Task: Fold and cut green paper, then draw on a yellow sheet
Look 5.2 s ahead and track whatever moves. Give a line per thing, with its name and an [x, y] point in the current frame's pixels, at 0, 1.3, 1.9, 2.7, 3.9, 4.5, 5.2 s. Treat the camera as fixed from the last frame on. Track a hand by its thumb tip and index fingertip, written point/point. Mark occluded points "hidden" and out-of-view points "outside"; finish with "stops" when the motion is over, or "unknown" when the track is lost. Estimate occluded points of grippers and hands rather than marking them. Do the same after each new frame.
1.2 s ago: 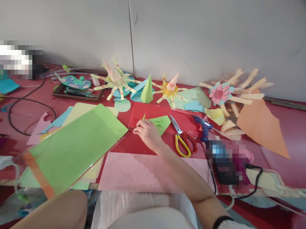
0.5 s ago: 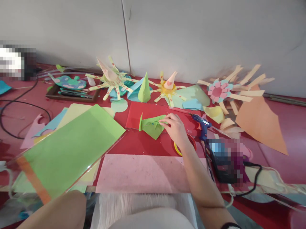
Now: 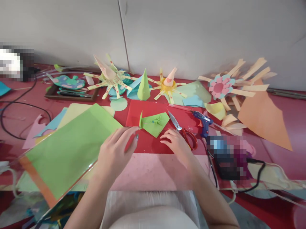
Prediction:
left hand: [135, 139]/[138, 128] [121, 127]/[122, 125] [125, 129]/[127, 127] [133, 124]/[134, 125] [138, 122]/[143, 119] [133, 122]/[138, 119] [132, 121]/[137, 119]
right hand: [162, 140]/[160, 140] [163, 139]/[161, 141] [163, 139]/[162, 141] [163, 139]/[162, 141] [163, 139]/[162, 140] [164, 137]/[164, 140] [157, 119]/[155, 120]

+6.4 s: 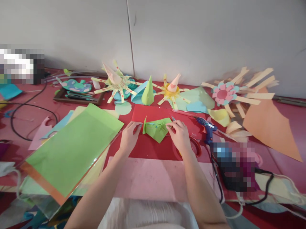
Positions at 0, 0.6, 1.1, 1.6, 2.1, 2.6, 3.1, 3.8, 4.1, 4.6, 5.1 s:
left hand: [140, 126]/[143, 125] [146, 126]/[149, 124] [149, 129]/[152, 128] [148, 129]/[150, 128] [148, 129]/[150, 128] [148, 129]/[152, 127] [148, 129]/[151, 128] [148, 129]/[151, 128] [148, 129]/[150, 128] stops
right hand: [169, 127]/[166, 126] [164, 131]/[162, 128] [166, 128]/[163, 128] [174, 126]/[173, 125] [182, 125]/[181, 126] [173, 123]/[174, 120] [171, 122]/[174, 118] [165, 128]/[164, 125] [158, 131]/[156, 129] [157, 131]/[153, 130] [158, 132]/[156, 123]

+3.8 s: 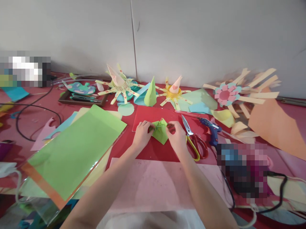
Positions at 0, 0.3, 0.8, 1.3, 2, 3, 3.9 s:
right hand: [168, 128]/[168, 124] [162, 131]/[159, 129] [160, 131]/[156, 130] [162, 132]/[159, 123] stops

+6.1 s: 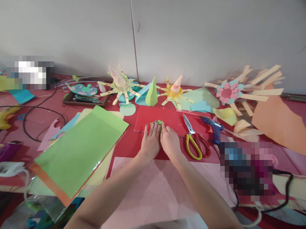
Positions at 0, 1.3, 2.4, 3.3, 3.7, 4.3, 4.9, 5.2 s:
small folded green paper: [158, 125] [157, 124] [159, 130] [163, 131] [164, 134] [164, 137] [163, 141] [164, 141]
left hand: [157, 137]/[161, 126] [156, 133]/[161, 129] [156, 128]/[151, 124] [161, 128]/[163, 129] [164, 131]/[166, 129] [165, 132]/[166, 135] [165, 135]/[165, 136] [166, 135]/[166, 136]
right hand: [164, 132]/[163, 124] [164, 132]/[162, 124] [164, 128]/[163, 126] [163, 125]/[163, 126] [163, 127]/[162, 128] [164, 127]/[161, 132] stops

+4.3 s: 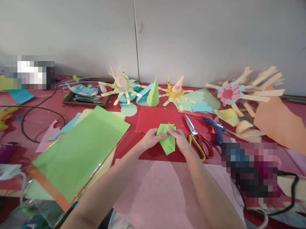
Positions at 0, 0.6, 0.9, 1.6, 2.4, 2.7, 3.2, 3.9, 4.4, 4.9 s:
small folded green paper: [167, 138] [166, 141] [167, 141] [166, 135] [164, 136] [164, 136] [167, 140] [166, 141] [165, 135] [165, 126]
left hand: [168, 133]/[169, 136] [168, 136]/[168, 137] [169, 135]/[169, 136] [167, 130]/[167, 130] [165, 129]/[167, 129] [165, 130]/[168, 130] [166, 130]/[168, 134] [167, 131]/[167, 134] [165, 128]/[165, 129] [162, 125]/[162, 123]
right hand: [167, 127]/[163, 132] [167, 127]/[163, 134] [167, 127]/[164, 134] [166, 129]/[163, 132] [164, 133]/[164, 136] [165, 134]/[165, 137] [168, 134]/[164, 135] [164, 135]/[161, 135] [165, 135]/[161, 129] [175, 122]/[170, 124]

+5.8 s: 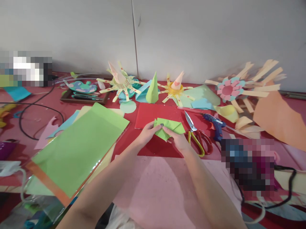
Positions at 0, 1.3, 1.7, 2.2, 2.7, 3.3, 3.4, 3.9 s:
small folded green paper: [168, 128] [168, 133] [165, 121] [164, 120] [163, 121] [162, 123] stops
left hand: [164, 124]/[165, 125] [166, 133]/[168, 135] [164, 124]/[164, 125] [161, 122]/[158, 126] [161, 123]/[157, 128] [162, 129]/[163, 124] stops
right hand: [163, 127]/[161, 125] [165, 128]/[163, 128] [172, 119]/[167, 123] [166, 125]/[166, 125] [166, 126]/[165, 123] [166, 129]/[163, 125] [165, 129]/[164, 126] [166, 129]/[165, 127]

